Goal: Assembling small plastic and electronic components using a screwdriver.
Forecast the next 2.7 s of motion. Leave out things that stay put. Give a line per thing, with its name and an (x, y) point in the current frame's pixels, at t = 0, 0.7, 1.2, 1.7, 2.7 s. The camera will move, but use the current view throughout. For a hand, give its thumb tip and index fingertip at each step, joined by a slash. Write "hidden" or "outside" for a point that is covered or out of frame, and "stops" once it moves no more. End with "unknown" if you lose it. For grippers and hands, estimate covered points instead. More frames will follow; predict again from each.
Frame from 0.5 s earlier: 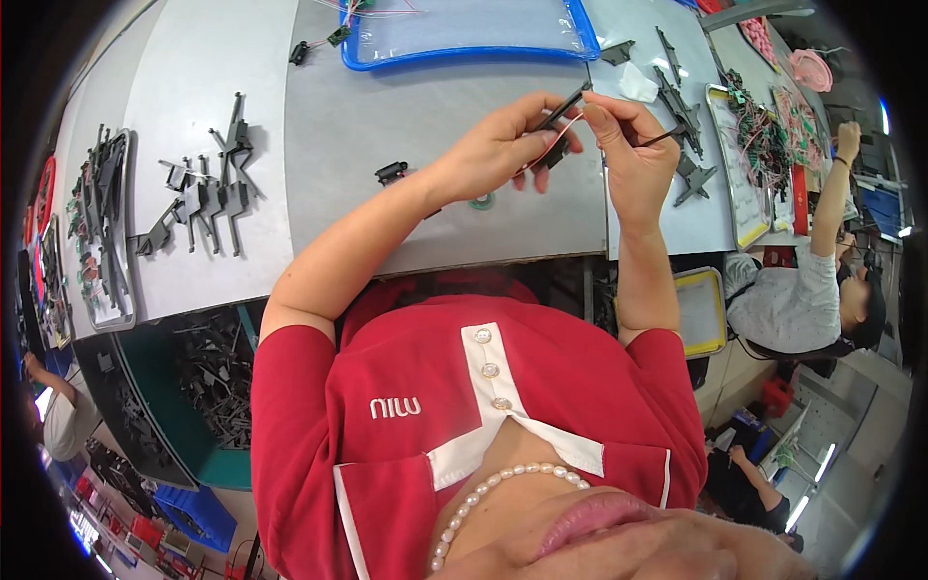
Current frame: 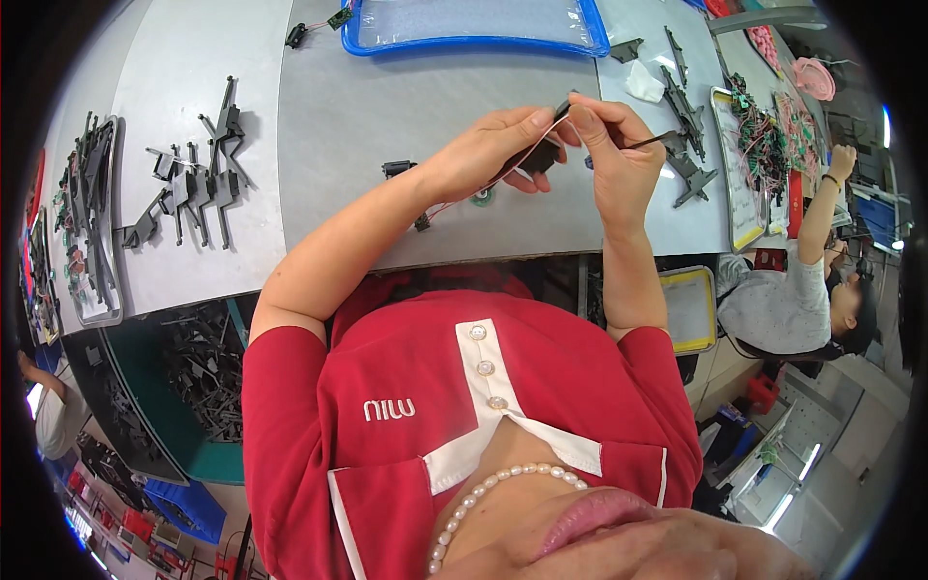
black plastic part with red and white wires: (545, 141) (540, 136) (555, 124) (559, 127) (557, 134)
small blue-handled screwdriver: (634, 146) (619, 153) (615, 162) (615, 160) (629, 152)
left hand: (551, 111)/(570, 143) (548, 127)/(562, 132) (551, 128)/(562, 126) (552, 133)/(563, 136) (550, 140)/(560, 144)
right hand: (572, 114)/(574, 101) (567, 117)/(569, 103) (567, 129)/(570, 117) (570, 129)/(575, 122) (577, 136)/(564, 123)

